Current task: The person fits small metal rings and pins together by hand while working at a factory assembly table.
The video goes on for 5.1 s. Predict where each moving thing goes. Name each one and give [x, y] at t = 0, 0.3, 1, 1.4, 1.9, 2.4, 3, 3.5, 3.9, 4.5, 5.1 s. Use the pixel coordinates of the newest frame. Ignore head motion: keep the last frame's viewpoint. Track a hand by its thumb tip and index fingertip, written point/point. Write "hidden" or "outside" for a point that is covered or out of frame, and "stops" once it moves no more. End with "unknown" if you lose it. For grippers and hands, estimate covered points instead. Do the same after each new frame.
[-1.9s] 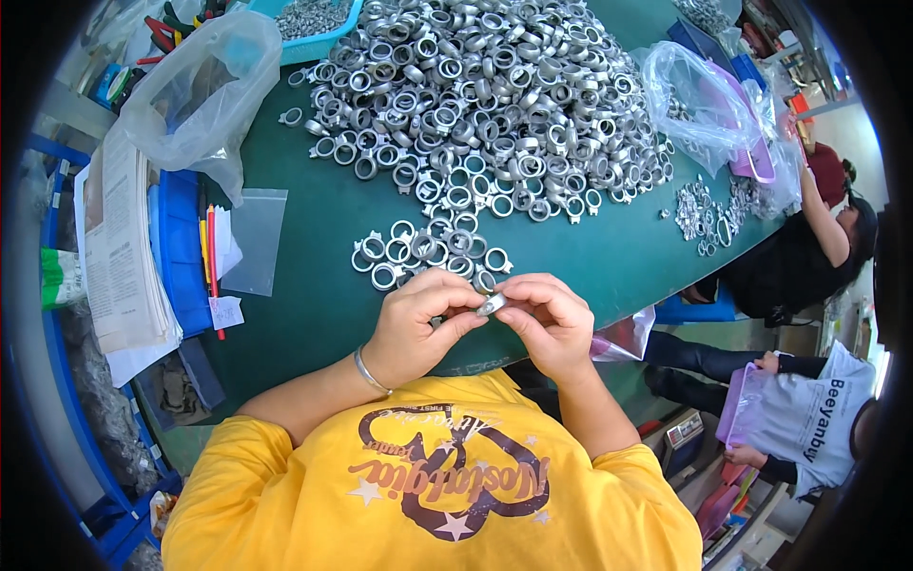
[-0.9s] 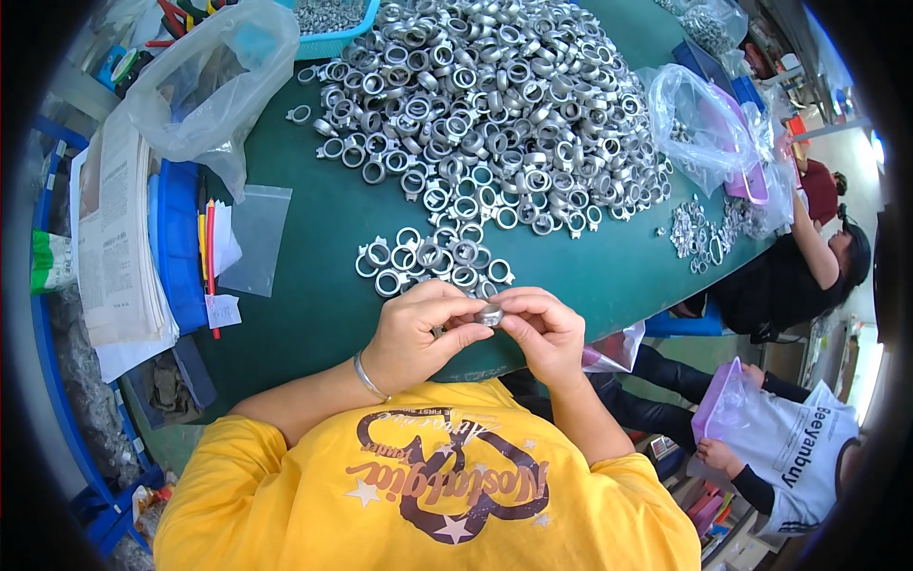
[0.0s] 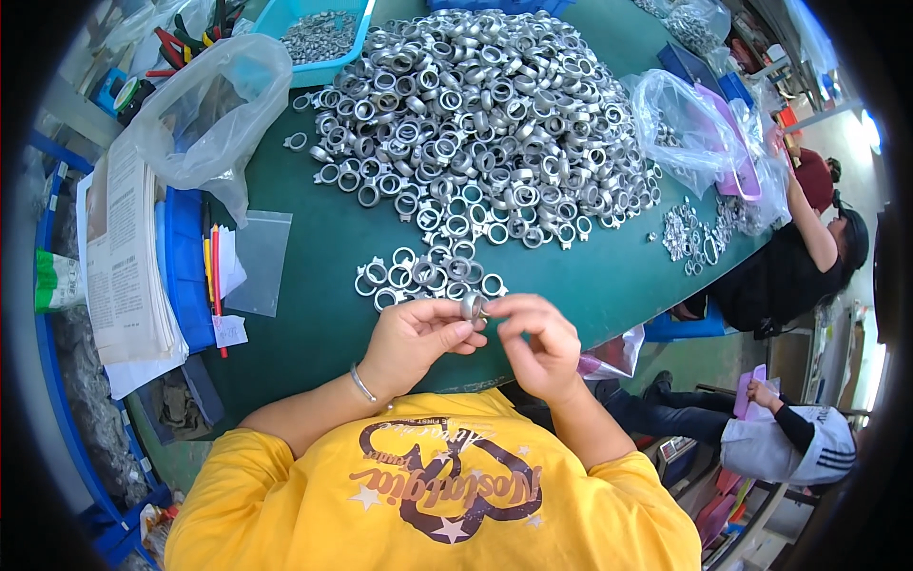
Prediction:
silver metal ring: [492, 285] [495, 286] [495, 316] [470, 320] [475, 327] [481, 317] [442, 302] hidden hidden hidden hidden
bunch of silver metal rings: hidden hidden hidden [436, 328] [434, 335] [423, 331] [424, 321] [435, 331] [436, 335] [436, 342] [418, 320]
silver metal ring: hidden hidden hidden hidden hidden hidden [483, 309] [489, 324] [478, 332] [477, 334] [677, 155]
left hand: [466, 326]/[477, 309] [467, 333]/[467, 308] [465, 327]/[472, 320] [470, 341]/[458, 287] [473, 342]/[462, 298] [461, 326]/[463, 309] [431, 296]/[438, 279] [468, 338]/[460, 328] [474, 348]/[464, 334] [473, 347]/[464, 340] [457, 316]/[447, 323]
right hand: [507, 322]/[507, 321] [497, 297]/[503, 274] [494, 312]/[501, 297] [495, 313]/[494, 292] [484, 324]/[480, 302] [488, 322]/[502, 311] [489, 313]/[497, 300] [489, 322]/[488, 303] [483, 327]/[496, 319] [482, 326]/[485, 320] [666, 167]/[668, 154]

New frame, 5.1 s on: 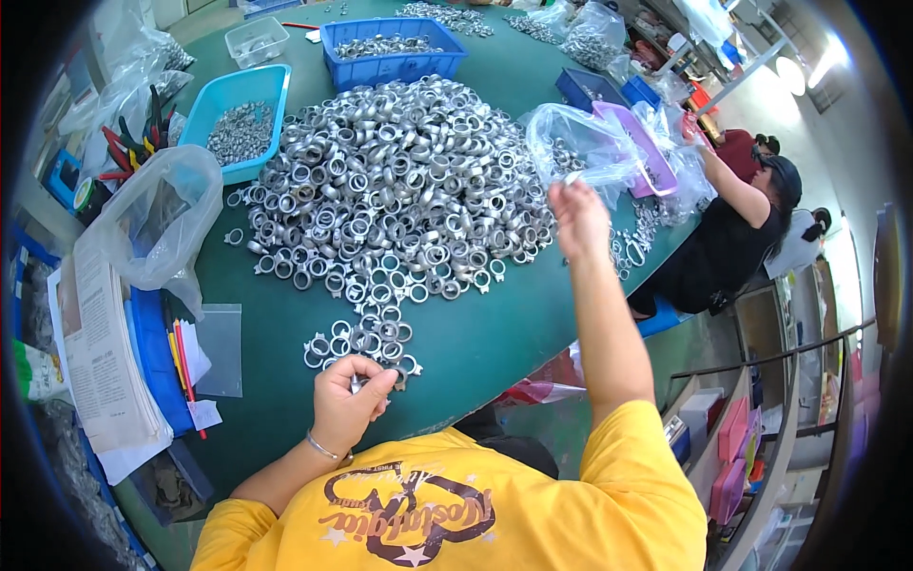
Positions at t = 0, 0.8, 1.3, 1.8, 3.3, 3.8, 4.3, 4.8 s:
bunch of silver metal rings: [358, 383] [362, 378] [371, 390] [372, 392] [364, 378] [355, 386] [339, 369] [358, 351]
silver metal ring: hidden [406, 358] [405, 376] [406, 380] hidden hidden hidden hidden
left hand: [391, 373]/[384, 380] [387, 366]/[384, 359] [403, 385]/[397, 380] [406, 392]/[397, 383] [396, 373]/[384, 355] [391, 378]/[385, 364] [359, 355]/[359, 344] [367, 346]/[364, 329]
right hand: [564, 192]/[565, 180] [410, 356]/[408, 348] [409, 369]/[403, 363] [409, 369]/[402, 365] [406, 349]/[400, 338] [408, 377]/[404, 362] [419, 333]/[430, 330] [414, 328]/[426, 325]

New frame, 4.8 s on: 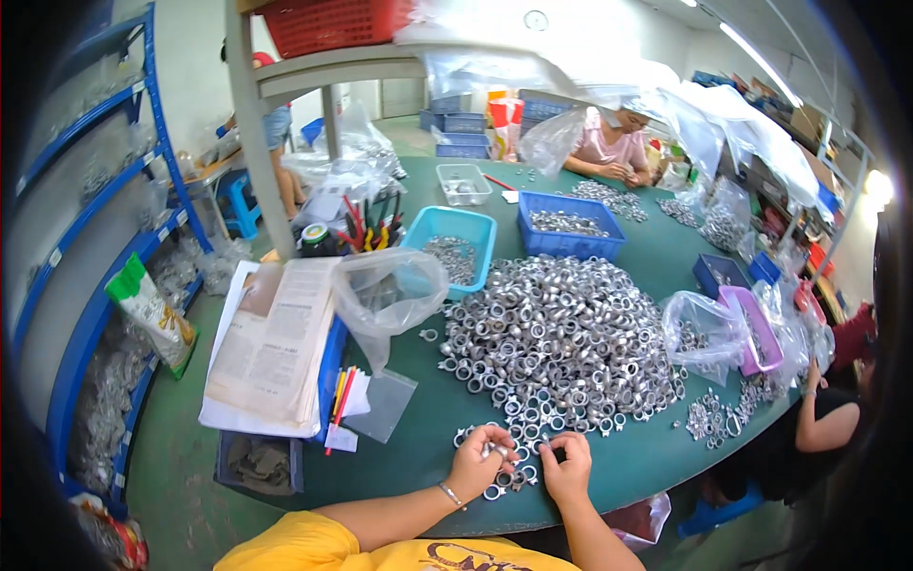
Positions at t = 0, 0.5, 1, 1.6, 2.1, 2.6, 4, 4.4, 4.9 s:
bunch of silver metal rings: [495, 450] [507, 442] [510, 435] [507, 440] [503, 443] [506, 450] [473, 433] [490, 459] [495, 466]
left hand: [504, 448]/[508, 434] [512, 439]/[515, 434] [528, 434]/[523, 427] [526, 437]/[524, 434] [524, 438]/[522, 436] [526, 446]/[524, 443] [494, 427]/[493, 425] [515, 458]/[516, 457] [521, 472]/[519, 464]
right hand: [543, 448]/[554, 448] [549, 443]/[560, 444] [555, 438]/[563, 440] [551, 438]/[561, 443] [550, 438]/[558, 441] [551, 443]/[558, 445] [542, 457]/[544, 451] [528, 469]/[533, 461] [549, 456]/[545, 443]

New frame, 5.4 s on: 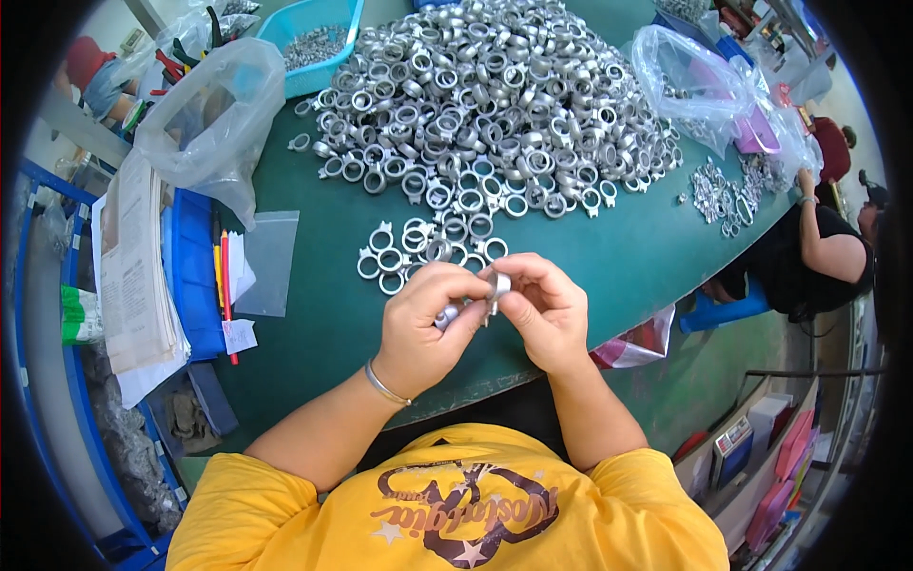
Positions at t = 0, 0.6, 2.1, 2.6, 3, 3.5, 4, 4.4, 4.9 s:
bunch of silver metal rings: [447, 315] [441, 303] [431, 300] [443, 294] [437, 289] [442, 295] [444, 297] [439, 291] [430, 294]
silver metal ring: [495, 248] [495, 248] [500, 253] [489, 276] [486, 275] [488, 276] [486, 277] [483, 273] [475, 276]
left hand: [483, 306]/[481, 295] [480, 292]/[481, 284] [436, 270]/[444, 259] [481, 295]/[473, 271] [475, 286]/[470, 266] [479, 295]/[473, 271] [480, 292]/[474, 272] [472, 285]/[465, 270] [461, 284]/[456, 270]
right hand: [504, 296]/[497, 268] [512, 296]/[528, 252] [512, 255]/[518, 245] [498, 279]/[504, 259] [489, 291]/[499, 272] [484, 294]/[488, 280] [482, 292]/[488, 272] [488, 287]/[492, 267] [490, 282]/[493, 264]

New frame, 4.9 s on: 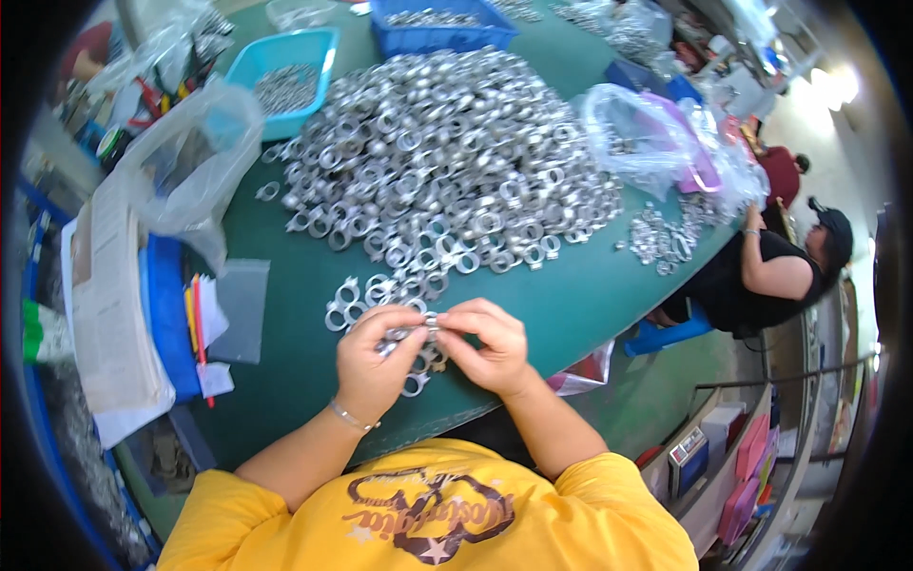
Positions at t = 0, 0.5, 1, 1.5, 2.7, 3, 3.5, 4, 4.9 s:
bunch of silver metal rings: [392, 341] [361, 318] [380, 325] [386, 333] [413, 362] [413, 368] [417, 370] [413, 364] [404, 351]
silver metal ring: hidden hidden [445, 294] [449, 300] [458, 354] [456, 358] [458, 359] [462, 347] [460, 343]
left hand: [420, 332]/[415, 320] [381, 300]/[383, 298] [408, 314]/[401, 306] [415, 324]/[409, 316] [449, 362]/[445, 343] [448, 364]/[446, 346] [454, 369]/[448, 350] [445, 363]/[437, 348] [440, 351]/[435, 337]
right hand: [445, 330]/[448, 314] [605, 171]/[606, 163] [457, 290]/[455, 279] [462, 302]/[463, 292] [471, 366]/[467, 352] [466, 369]/[462, 359] [464, 368]/[462, 358] [475, 354]/[470, 332] [471, 363]/[488, 329]

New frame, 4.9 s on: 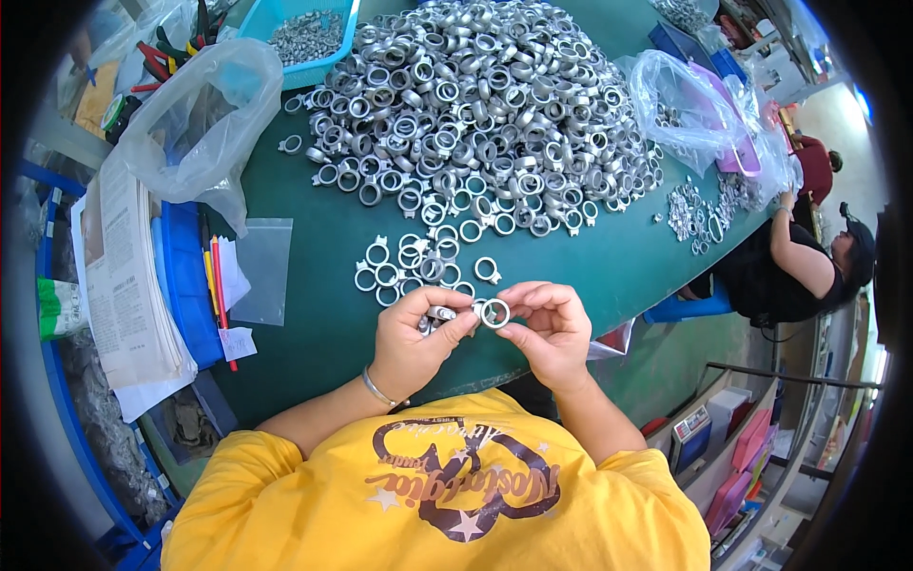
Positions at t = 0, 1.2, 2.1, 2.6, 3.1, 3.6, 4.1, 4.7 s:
silver metal ring: [486, 268] [488, 286] [485, 306] [487, 301] [490, 302] [484, 307] [438, 301] hidden
left hand: [472, 319]/[468, 304] [466, 304]/[469, 293] [472, 320]/[477, 291] [465, 313]/[466, 303] [461, 308]/[463, 301] [458, 304]/[464, 294] [429, 282]/[444, 284] [477, 331]/[476, 318]
right hand: [503, 333]/[524, 301] [496, 282]/[505, 275] [478, 327]/[483, 311] [487, 318]/[493, 306] [497, 314]/[508, 289] [488, 323]/[497, 311] [496, 308]/[499, 295] [505, 300]/[514, 283]

